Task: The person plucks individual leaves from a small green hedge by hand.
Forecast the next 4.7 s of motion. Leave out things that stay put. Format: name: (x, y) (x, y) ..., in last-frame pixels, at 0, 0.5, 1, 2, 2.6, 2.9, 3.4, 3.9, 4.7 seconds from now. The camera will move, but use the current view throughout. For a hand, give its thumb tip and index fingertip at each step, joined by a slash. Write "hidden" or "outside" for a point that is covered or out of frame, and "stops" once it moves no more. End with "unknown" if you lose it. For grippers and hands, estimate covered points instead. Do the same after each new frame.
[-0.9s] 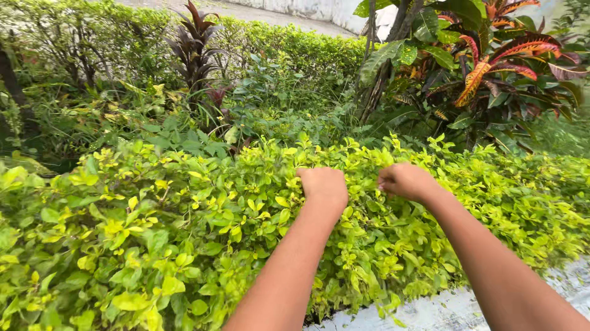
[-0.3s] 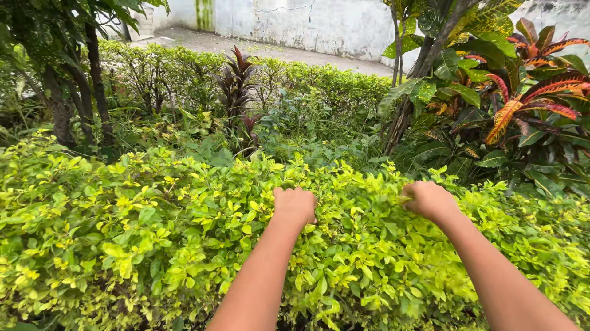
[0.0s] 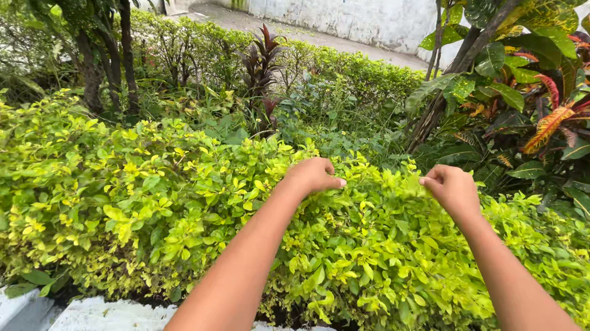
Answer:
left hand: (339, 193)/(327, 179) (338, 222)/(336, 200) (375, 243)/(375, 230) (368, 227)/(369, 229) (361, 204)/(362, 203) (365, 219)/(366, 215) (375, 229)/(381, 210) (412, 231)/(395, 195) (437, 229)/(412, 187)
right hand: (423, 183)/(429, 184) (426, 233)/(438, 220) (453, 212)/(460, 216) (439, 230)/(438, 217) (455, 232)/(455, 228) (450, 229)/(453, 229) (439, 263)/(456, 231) (450, 218)/(448, 218) (450, 227)/(445, 206)

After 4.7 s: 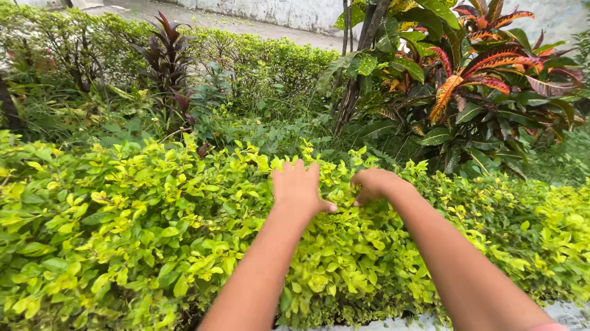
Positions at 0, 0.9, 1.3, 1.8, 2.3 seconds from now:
left hand: (329, 212)/(306, 172) (323, 207)/(319, 189) (308, 196)/(302, 181) (368, 214)/(353, 174) (361, 211)/(360, 198)
right hand: (357, 206)/(353, 186) (395, 211)/(405, 178) (409, 209)/(420, 204) (394, 201)/(396, 198) (448, 230)/(446, 193)

